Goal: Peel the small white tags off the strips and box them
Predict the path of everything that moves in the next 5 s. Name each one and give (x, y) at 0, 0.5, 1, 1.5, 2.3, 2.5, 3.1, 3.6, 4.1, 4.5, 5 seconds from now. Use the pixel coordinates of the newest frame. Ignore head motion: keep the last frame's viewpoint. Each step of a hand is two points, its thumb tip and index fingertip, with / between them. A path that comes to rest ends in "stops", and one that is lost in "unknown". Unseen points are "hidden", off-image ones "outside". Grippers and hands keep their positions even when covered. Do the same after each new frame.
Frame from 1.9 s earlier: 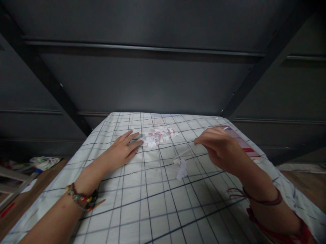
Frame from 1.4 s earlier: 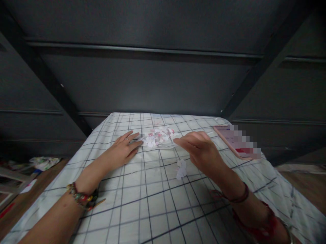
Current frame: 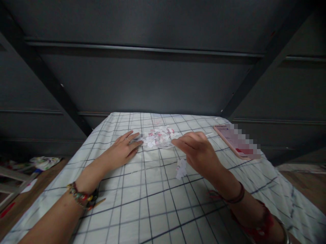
clear plastic ruler: (173, 144) (174, 143) (175, 145) (182, 146) (168, 153) (171, 151) (167, 144) (166, 151) (166, 149) (166, 146) (179, 143)
left hand: (136, 149)/(143, 143) (136, 149)/(142, 143) (136, 149)/(143, 143) (136, 149)/(142, 143) (140, 153)/(141, 142) (141, 157)/(137, 136) (141, 159)/(135, 138) (140, 157)/(135, 138) unknown
right hand: (188, 144)/(172, 144) (191, 146)/(172, 145) (192, 148)/(174, 150) (200, 148)/(181, 148) (179, 152)/(169, 158) (185, 148)/(169, 152) (169, 151)/(160, 152) (176, 151)/(163, 154) (179, 151)/(164, 152) (180, 150)/(164, 150) (195, 146)/(176, 146)

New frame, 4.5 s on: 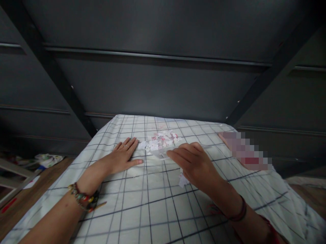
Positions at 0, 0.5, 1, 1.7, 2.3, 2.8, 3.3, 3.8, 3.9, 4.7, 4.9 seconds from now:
clear plastic ruler: (171, 151) (184, 149) (180, 151) (177, 149) (190, 150) (184, 156) (187, 155) (193, 150) (187, 149) (190, 149) (181, 153)
right hand: (185, 157)/(168, 155) (200, 153)/(181, 152) (198, 155)/(178, 154) (195, 155)/(176, 154) (206, 155)/(187, 153) (202, 158)/(182, 159) (206, 157)/(186, 157) (209, 152)/(190, 152) (205, 153)/(186, 153) (207, 152)/(188, 151) (201, 156)/(180, 159)

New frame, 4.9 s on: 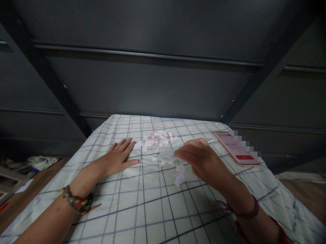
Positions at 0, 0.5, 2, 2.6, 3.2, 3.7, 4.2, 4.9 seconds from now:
clear plastic ruler: (176, 152) (180, 149) (192, 147) (194, 146) (184, 149) (178, 149) (187, 148) (188, 147)
right hand: (196, 155)/(176, 159) (197, 152)/(179, 157) (211, 148)/(191, 150) (210, 150)/(191, 151) (204, 153)/(185, 154) (195, 151)/(176, 153) (206, 150)/(187, 153) (207, 149)/(189, 152)

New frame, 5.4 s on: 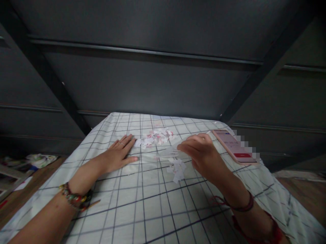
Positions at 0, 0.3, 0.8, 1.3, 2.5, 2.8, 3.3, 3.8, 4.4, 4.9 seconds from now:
clear plastic ruler: (179, 147) (185, 145) (179, 144) (183, 141) (198, 142) (190, 142) (168, 143) (171, 146) (181, 148) (189, 147)
left hand: (139, 157)/(135, 140) (140, 162)/(138, 140) (139, 162)/(135, 138) (145, 162)/(150, 151) (144, 162)/(149, 146) (142, 161)/(144, 142) (141, 161)/(134, 140) stops
right hand: (196, 149)/(179, 153) (203, 149)/(185, 150) (197, 148)/(177, 146) (200, 146)/(180, 140) (211, 142)/(196, 144) (205, 143)/(187, 143) (168, 150)/(162, 151) (181, 148)/(169, 151) (198, 152)/(179, 153) (206, 151)/(189, 153)

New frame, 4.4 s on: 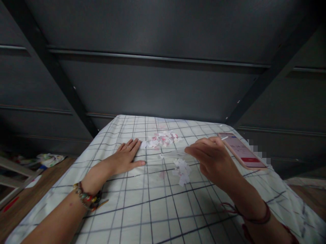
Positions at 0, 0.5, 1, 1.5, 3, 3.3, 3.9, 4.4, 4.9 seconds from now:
clear plastic ruler: (187, 150) (195, 149) (195, 152) (185, 148) (178, 149) (184, 148) (186, 149) (192, 148) (187, 145)
right hand: (204, 155)/(185, 155) (212, 154)/(195, 156) (212, 155)/(193, 156) (199, 151)/(181, 152) (191, 153)/(175, 155) (200, 151)/(183, 153) (202, 154)/(185, 154) (212, 152)/(194, 153) (204, 149)/(184, 146)

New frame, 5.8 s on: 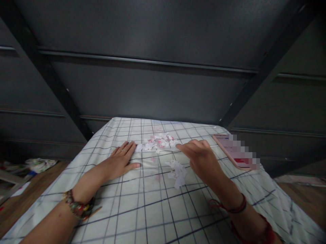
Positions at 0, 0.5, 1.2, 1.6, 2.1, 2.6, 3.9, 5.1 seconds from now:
clear plastic ruler: (179, 147) (182, 148) (191, 147) (195, 147) (183, 150) (179, 151) (162, 153) (164, 160)
left hand: (140, 164)/(136, 145) (140, 164)/(135, 145) (140, 164)/(136, 145) (141, 163)/(135, 145) (141, 163)/(137, 146) (140, 164)/(135, 146) (140, 167)/(129, 146) (139, 166)/(128, 145)
right hand: (194, 151)/(176, 148) (197, 151)/(180, 150) (206, 151)/(188, 149) (208, 151)/(192, 150) (199, 153)/(182, 152) (195, 153)/(176, 152) (165, 161)/(156, 158) (178, 157)/(164, 160)

